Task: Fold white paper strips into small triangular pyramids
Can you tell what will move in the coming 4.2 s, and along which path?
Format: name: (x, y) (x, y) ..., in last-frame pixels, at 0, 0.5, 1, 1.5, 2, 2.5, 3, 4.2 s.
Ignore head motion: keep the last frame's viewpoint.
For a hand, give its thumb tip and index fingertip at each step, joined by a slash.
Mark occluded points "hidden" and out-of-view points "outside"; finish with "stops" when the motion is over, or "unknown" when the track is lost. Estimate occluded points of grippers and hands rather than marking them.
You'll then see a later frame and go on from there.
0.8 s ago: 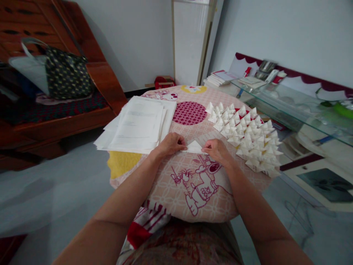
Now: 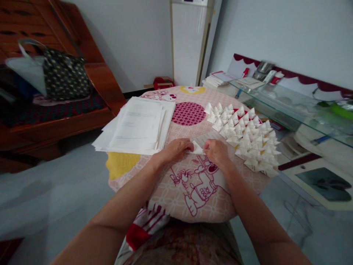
folded white paper: (197, 149) (195, 146) (197, 149) (195, 147) (196, 147) (192, 148) (193, 147) (196, 128)
left hand: (184, 149)/(191, 153) (188, 152)/(194, 154) (188, 152)/(194, 154) (190, 150)/(191, 150) (190, 151)/(191, 149) (178, 151)/(188, 146) (187, 148)/(191, 140) (193, 126)/(190, 122)
right hand: (205, 150)/(205, 149) (196, 152)/(198, 152) (211, 155)/(211, 155) (198, 152)/(198, 152) (198, 152)/(198, 152) (198, 152)/(198, 152) (199, 150)/(197, 150) (197, 128)/(198, 125)

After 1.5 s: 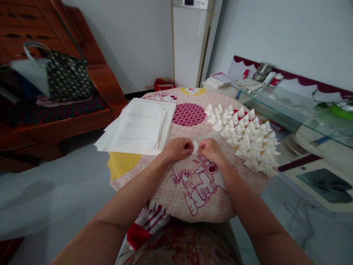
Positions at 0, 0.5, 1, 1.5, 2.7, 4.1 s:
folded white paper: (195, 147) (196, 147) (192, 148) (194, 148) (196, 129) (184, 126)
left hand: (191, 150)/(192, 150) (190, 152)/(191, 149) (178, 151)/(189, 147) (187, 148)/(192, 141) (193, 126)/(190, 123) (183, 119)/(182, 128)
right hand: (198, 152)/(198, 152) (198, 152)/(198, 152) (198, 152)/(199, 152) (199, 151)/(198, 150) (198, 128)/(198, 125) (192, 128)/(192, 129)

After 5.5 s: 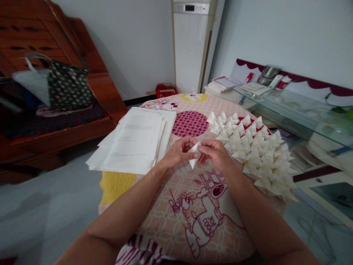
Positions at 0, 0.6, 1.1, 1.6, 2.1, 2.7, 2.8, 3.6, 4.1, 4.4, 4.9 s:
folded white paper: (194, 155) (196, 157) (196, 159) (196, 158) (196, 159) (193, 145) (187, 145) (196, 148) (195, 154) (195, 155) (196, 157)
left hand: (200, 156)/(196, 146) (198, 152)/(192, 152) (198, 152)/(192, 154) (198, 148)/(195, 147) (198, 150)/(196, 145) (188, 142)/(184, 145) (185, 140)/(181, 143) (193, 148)/(193, 141) (198, 153)/(196, 144) (199, 151)/(195, 145) (195, 149)/(192, 152)
right hand: (198, 148)/(198, 152) (198, 149)/(201, 154) (197, 150)/(201, 154) (196, 149)/(199, 152) (198, 145)/(203, 154) (205, 143)/(205, 147) (200, 149)/(200, 151) (203, 147)/(199, 142) (200, 149)/(200, 150) (199, 148)/(200, 149) (197, 148)/(200, 153)

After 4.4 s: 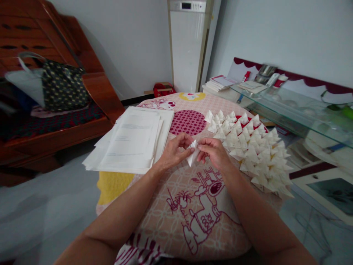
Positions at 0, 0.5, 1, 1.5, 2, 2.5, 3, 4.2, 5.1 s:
folded white paper: (192, 153) (193, 155) (195, 155) (195, 155) (194, 154) (192, 161) (191, 161) (193, 163) (194, 164)
left hand: (196, 149)/(193, 144) (192, 148)/(190, 151) (194, 148)/(192, 146) (196, 148)/(192, 144) (194, 148)/(192, 142) (186, 163)/(193, 159) (183, 165)/(190, 163) (188, 156)/(185, 158) (189, 157)/(194, 159)
right hand: (196, 147)/(197, 148) (194, 147)/(197, 151) (197, 146)/(197, 149) (195, 148)/(198, 152) (197, 146)/(199, 149) (196, 165)/(197, 163) (197, 163)/(197, 162) (198, 159)/(198, 159) (198, 159)/(198, 156)

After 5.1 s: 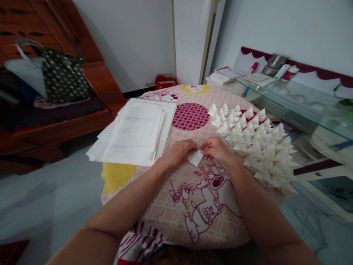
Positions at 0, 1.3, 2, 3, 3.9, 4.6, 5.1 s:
folded white paper: (196, 158) (198, 157) (194, 158) (193, 157) (188, 154) (195, 151) (195, 148)
left hand: (191, 151)/(196, 153) (193, 161)/(197, 154) (189, 158)/(195, 155) (186, 157)/(197, 154) (188, 160)/(194, 154) (193, 146)/(189, 148) (195, 142)/(190, 146)
right hand: (201, 153)/(200, 150) (208, 154)/(207, 154) (195, 154)/(192, 157) (196, 163)/(194, 161) (192, 163)/(190, 163) (197, 147)/(197, 150) (198, 143)/(198, 145)

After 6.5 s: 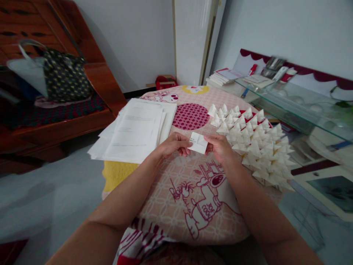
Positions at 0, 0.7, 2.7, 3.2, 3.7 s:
folded white paper: (198, 143) (198, 154) stops
right hand: (203, 136)/(202, 142) (200, 153)/(195, 149) (204, 151)/(205, 154) stops

